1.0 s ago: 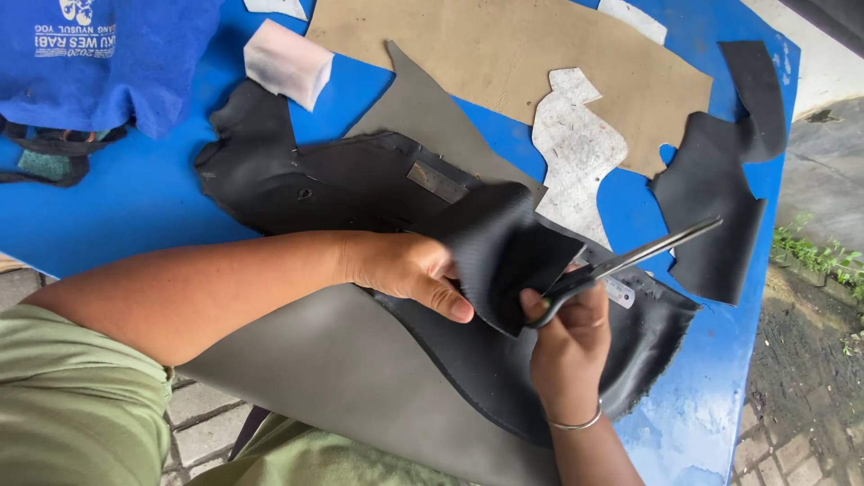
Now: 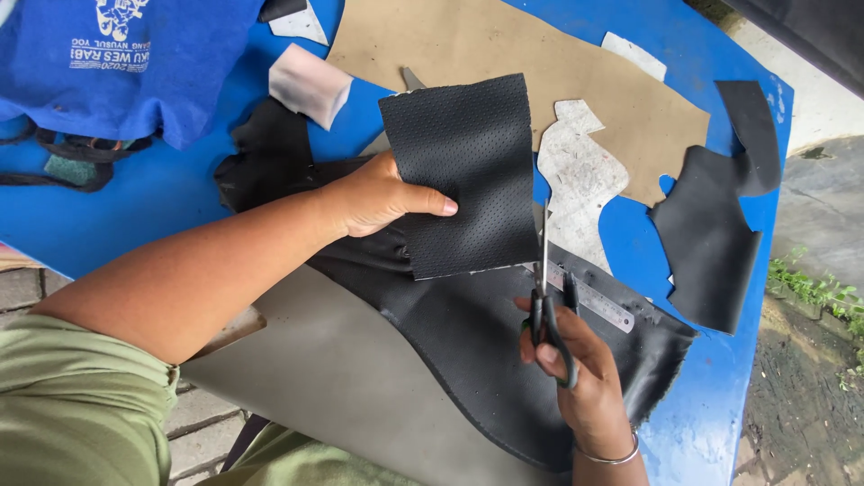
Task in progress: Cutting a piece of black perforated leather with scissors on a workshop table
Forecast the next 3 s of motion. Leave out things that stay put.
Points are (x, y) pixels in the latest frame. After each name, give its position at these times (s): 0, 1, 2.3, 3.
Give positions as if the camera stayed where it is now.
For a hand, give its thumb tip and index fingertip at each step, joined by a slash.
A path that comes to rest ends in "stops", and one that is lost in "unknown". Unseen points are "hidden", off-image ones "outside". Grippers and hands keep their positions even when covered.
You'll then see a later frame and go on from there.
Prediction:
black perforated leather piece: (463, 175) (470, 202) (481, 256) (474, 259)
left hand: (450, 211)/(465, 165) (461, 224)/(478, 179) (465, 275)/(487, 230) (470, 223)/(490, 217)
right hand: (540, 351)/(519, 306) (526, 342)/(518, 305) (526, 332)/(524, 323) (542, 338)/(528, 310)

